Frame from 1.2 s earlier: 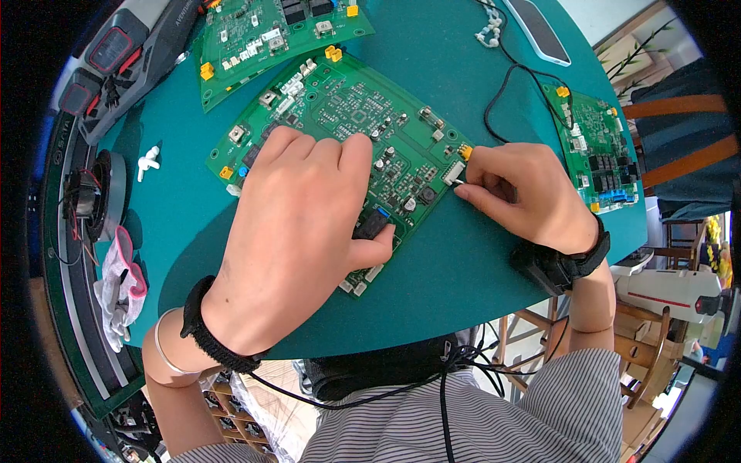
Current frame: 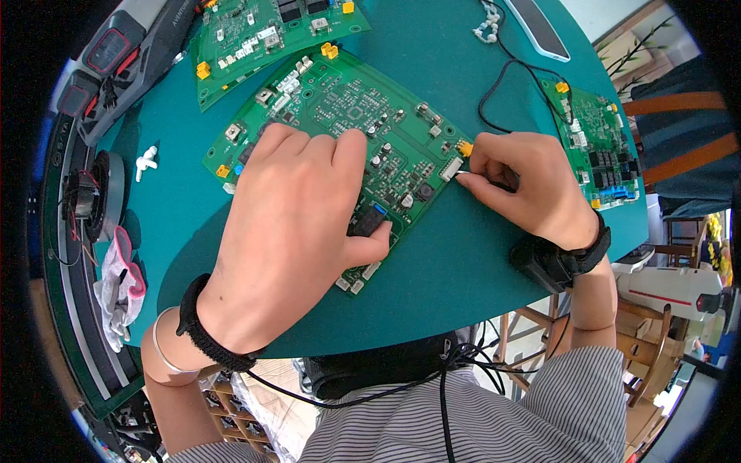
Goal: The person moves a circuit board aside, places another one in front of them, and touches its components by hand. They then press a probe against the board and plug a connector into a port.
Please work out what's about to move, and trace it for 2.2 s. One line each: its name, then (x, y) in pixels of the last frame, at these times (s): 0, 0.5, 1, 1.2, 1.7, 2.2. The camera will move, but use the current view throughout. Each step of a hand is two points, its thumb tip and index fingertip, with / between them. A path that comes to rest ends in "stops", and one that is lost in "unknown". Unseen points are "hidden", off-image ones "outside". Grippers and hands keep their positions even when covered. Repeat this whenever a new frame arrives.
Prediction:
left hand: (359, 227)/(348, 156) (360, 226)/(346, 163) (357, 237)/(329, 170) (355, 239)/(322, 178) (360, 238)/(320, 181) (361, 240)/(320, 184)
right hand: (466, 180)/(485, 170) (468, 176)/(488, 169) (466, 182)/(486, 177) (466, 185)/(482, 176) (459, 186)/(472, 172) (462, 175)/(464, 159)

